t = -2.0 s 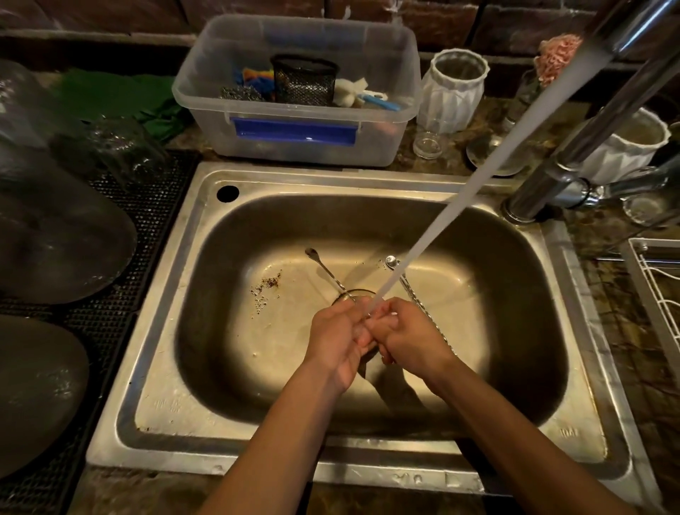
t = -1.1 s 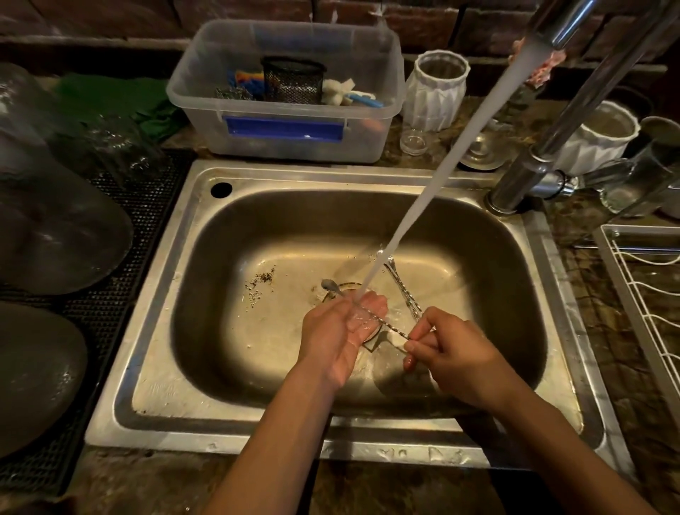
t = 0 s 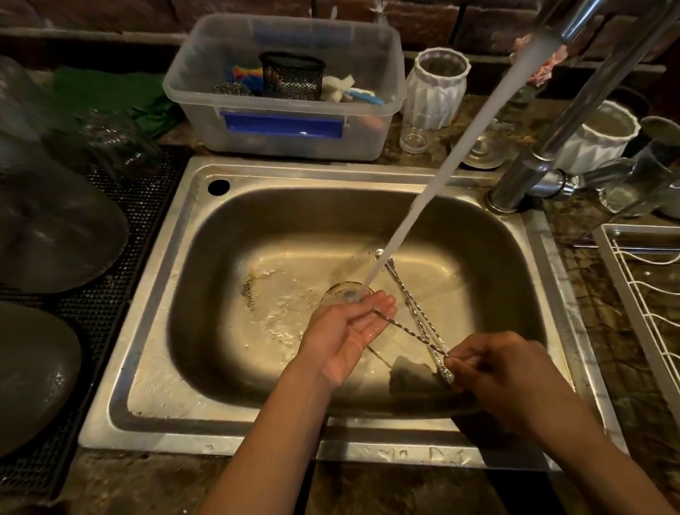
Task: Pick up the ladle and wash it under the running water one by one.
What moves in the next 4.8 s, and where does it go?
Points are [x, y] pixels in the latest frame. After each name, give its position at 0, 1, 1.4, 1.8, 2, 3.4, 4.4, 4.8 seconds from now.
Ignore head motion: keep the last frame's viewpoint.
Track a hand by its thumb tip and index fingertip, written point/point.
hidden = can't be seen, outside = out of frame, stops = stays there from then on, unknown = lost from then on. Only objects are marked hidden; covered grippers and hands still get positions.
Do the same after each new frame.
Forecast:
twisted metal bar spoon: [415, 336] [386, 317] [363, 291] [347, 274] [341, 266] [328, 268] [380, 307] [390, 314]
left hand: [380, 309]/[383, 295] [367, 289]/[376, 285] [366, 282]/[377, 278] [359, 277]/[373, 267] [356, 273]/[371, 262] [356, 283]/[345, 265] [336, 288]/[334, 281] [338, 286]/[341, 281]
right hand: [442, 363]/[446, 375] [409, 338]/[408, 355] [384, 313]/[383, 326] [364, 296]/[358, 301] [362, 287]/[351, 295] [352, 281]/[346, 297] [415, 326]/[414, 332] [433, 338]/[425, 346]

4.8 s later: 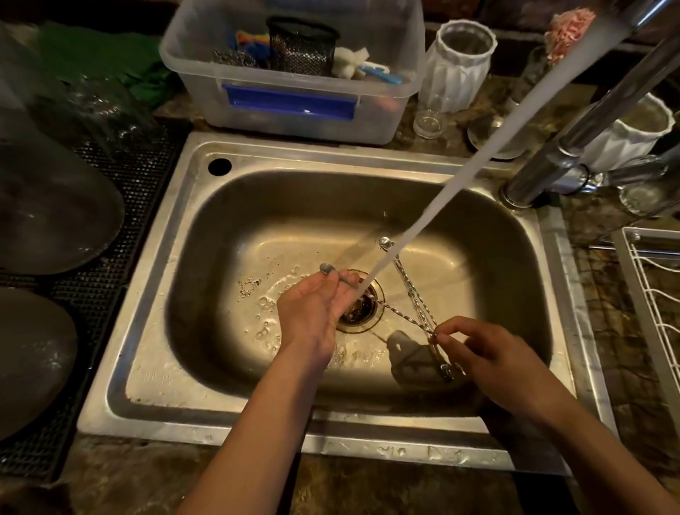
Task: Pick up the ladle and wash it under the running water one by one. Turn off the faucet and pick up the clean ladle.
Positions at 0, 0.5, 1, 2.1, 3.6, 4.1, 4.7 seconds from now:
twisted metal bar spoon: [395, 311] [409, 319] [407, 290] [422, 304] stops
left hand: [342, 277]/[345, 272] [345, 282]/[350, 282] [352, 281]/[365, 283] [348, 296]/[363, 307] [368, 392]/[346, 343] [362, 394]/[346, 356] [353, 400]/[344, 366]
right hand: [437, 336]/[428, 344] [453, 352]/[440, 343] [427, 304]/[417, 302] [432, 308]/[431, 313] [587, 176]/[588, 178] [604, 164]/[598, 170] [606, 163]/[603, 165]

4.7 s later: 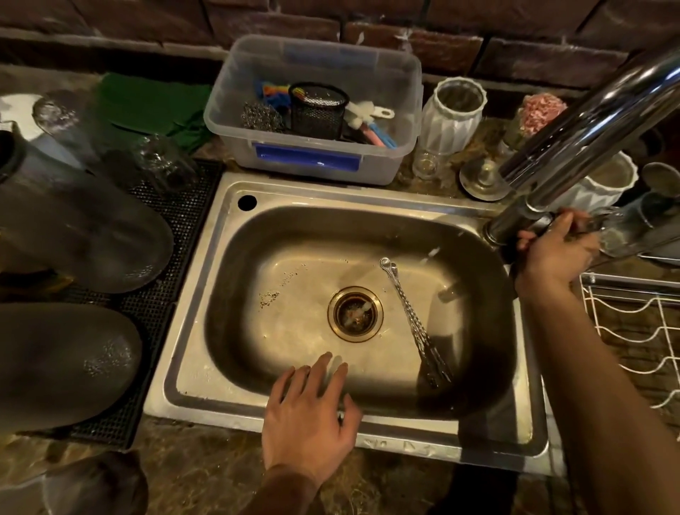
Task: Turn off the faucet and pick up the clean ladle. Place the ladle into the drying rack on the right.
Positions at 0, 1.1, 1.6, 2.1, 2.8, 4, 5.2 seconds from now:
twisted metal bar spoon: [416, 322] [416, 322] [416, 322] [415, 320] [416, 320] [332, 362] hidden
left hand: [348, 402]/[343, 373] [343, 390]/[340, 386] [366, 324]/[377, 330] [400, 315]/[406, 316] [399, 299]/[405, 299] [316, 241]/[325, 240] unknown
right hand: [571, 215]/[566, 218] [426, 315]/[422, 317] [426, 327]/[420, 331] [427, 324]/[420, 327] [423, 328]/[418, 330] [318, 380]/[325, 353] unknown

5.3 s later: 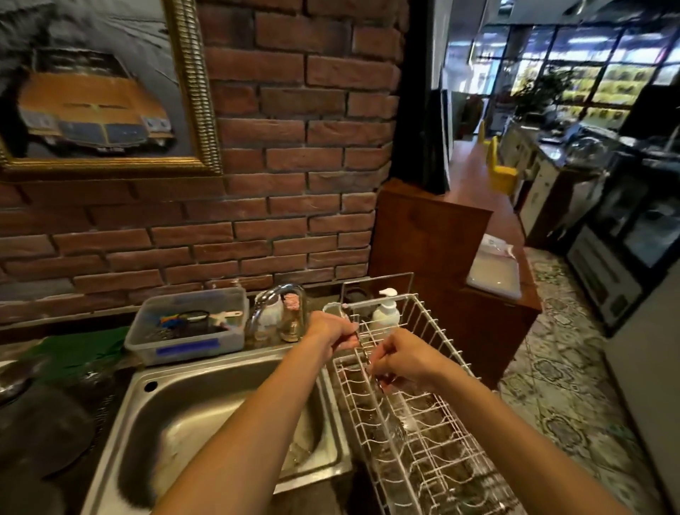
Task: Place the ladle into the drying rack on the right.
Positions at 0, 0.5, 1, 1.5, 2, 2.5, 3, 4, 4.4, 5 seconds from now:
twisted metal bar spoon: [377, 371] [421, 379] [426, 394] [423, 406] [424, 406] [429, 401] [424, 387] hidden hidden hidden
left hand: [356, 333]/[356, 332] [405, 340]/[394, 339] [405, 352]/[400, 345] [403, 360]/[394, 355] [405, 361]/[394, 353] [398, 354]/[390, 345] [351, 317]/[346, 320] [238, 416]/[239, 412] [256, 423]/[257, 422] [267, 423]/[266, 419]
right hand: [368, 369]/[370, 371] [421, 379]/[424, 376] [425, 391]/[422, 382] [429, 398]/[420, 386] [425, 396]/[418, 389] [420, 390]/[422, 386] [407, 339]/[407, 349] [288, 414]/[284, 419] [279, 428]/[280, 435] [283, 433]/[279, 436]

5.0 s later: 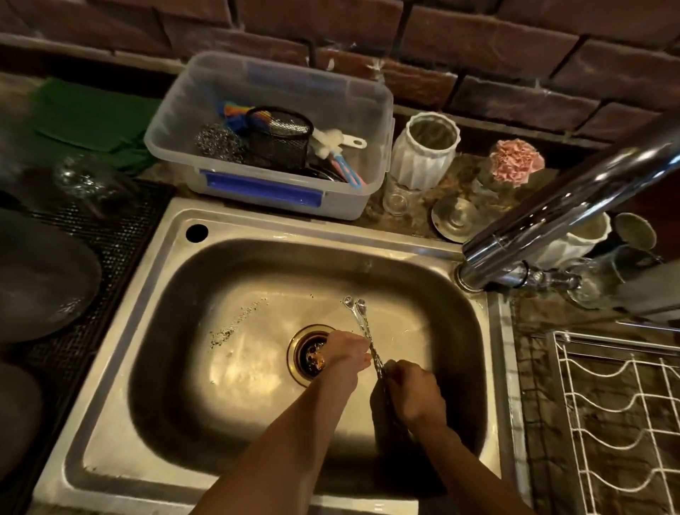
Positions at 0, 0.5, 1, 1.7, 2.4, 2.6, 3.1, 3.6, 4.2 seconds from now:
twisted metal bar spoon: [377, 363] [373, 364] [349, 383] outside hidden hidden outside outside outside
left hand: [366, 347]/[369, 346] [357, 345]/[363, 339] [337, 348]/[337, 338] [351, 307]/[354, 283] unknown
right hand: [389, 376]/[382, 379] [380, 378]/[379, 380] [364, 416]/[358, 420] outside unknown

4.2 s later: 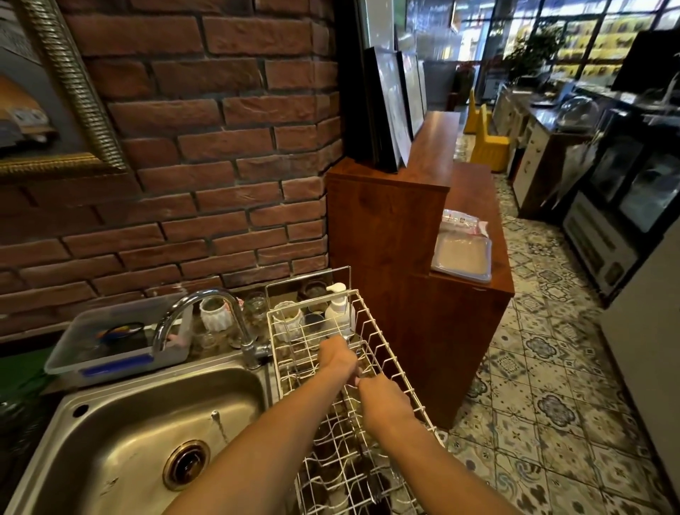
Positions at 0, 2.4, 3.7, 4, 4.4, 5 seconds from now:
twisted metal bar spoon: [361, 398] hidden hidden hidden [379, 367] [379, 367]
twisted metal bar spoon: [222, 431] [222, 431] [213, 443] [183, 440] [151, 443] [91, 413]
left hand: [358, 370]/[348, 358] [215, 451]/[215, 450] [213, 427]/[214, 427] [183, 423]/[183, 418] [148, 421]/[151, 415] [87, 384]/[92, 380]
right hand: [372, 406]/[359, 386] [229, 450]/[237, 454] [212, 454]/[220, 455] [184, 451]/[180, 448] [155, 459]/[152, 460] [90, 433]/[88, 437]

